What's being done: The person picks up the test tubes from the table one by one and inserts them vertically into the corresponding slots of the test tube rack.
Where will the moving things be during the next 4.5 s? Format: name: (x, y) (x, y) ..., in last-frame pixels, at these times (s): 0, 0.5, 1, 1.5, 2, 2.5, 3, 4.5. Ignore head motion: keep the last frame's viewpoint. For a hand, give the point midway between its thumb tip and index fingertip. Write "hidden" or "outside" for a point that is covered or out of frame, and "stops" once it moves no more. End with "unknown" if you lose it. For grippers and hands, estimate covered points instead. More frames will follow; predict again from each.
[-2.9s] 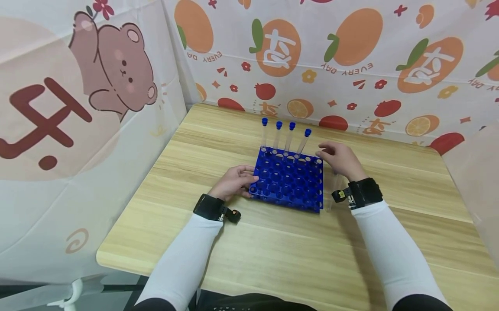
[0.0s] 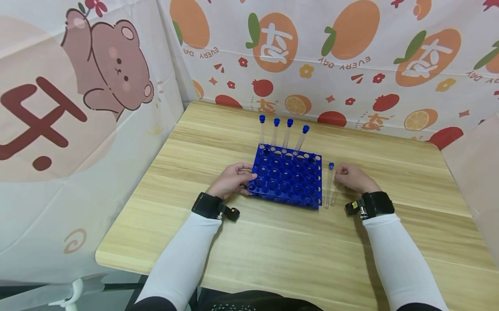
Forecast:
clear test tube with blue cap: (336, 187) (339, 185) (341, 183) (345, 178) (345, 168) (348, 155) (349, 150) (332, 143)
right hand: (324, 178) (327, 175) (328, 165) (334, 158) (337, 149) (342, 139) (341, 138) (320, 136)

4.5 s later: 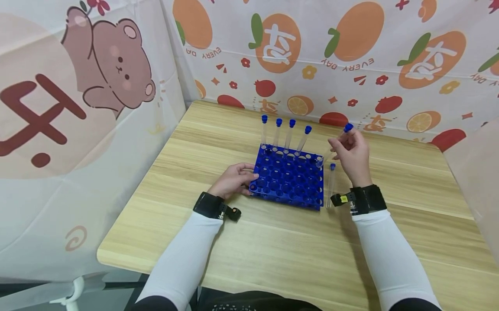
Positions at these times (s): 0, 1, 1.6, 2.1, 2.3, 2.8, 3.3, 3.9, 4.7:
clear test tube with blue cap: (334, 145) (317, 144) stops
right hand: (322, 138) (306, 136) (301, 138) (301, 141) (301, 142) (300, 143) (299, 145) stops

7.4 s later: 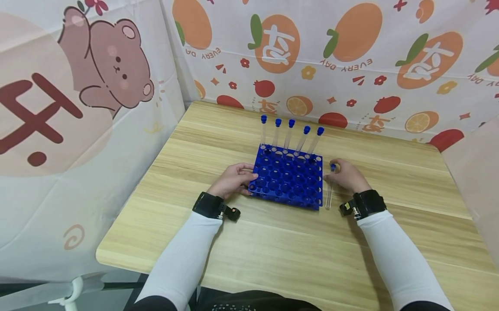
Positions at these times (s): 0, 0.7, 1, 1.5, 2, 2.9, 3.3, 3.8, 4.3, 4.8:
clear test tube with blue cap: (331, 187) (332, 187) (334, 187) (336, 188) (335, 189) (335, 188) (335, 187) (339, 168) (345, 149) (335, 144)
right hand: (314, 170) (314, 171) (318, 171) (318, 170) (319, 169) (316, 171) (320, 169) (330, 154) (337, 139) (332, 133)

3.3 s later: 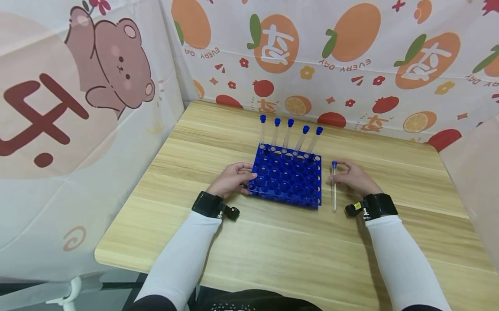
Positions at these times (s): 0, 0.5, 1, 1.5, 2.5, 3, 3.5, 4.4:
clear test tube with blue cap: (334, 187) (337, 168) (343, 150) (334, 145) (325, 148) stops
right hand: (319, 169) (329, 154) (336, 139) (331, 133) (318, 137) (317, 135) (316, 136) (311, 142)

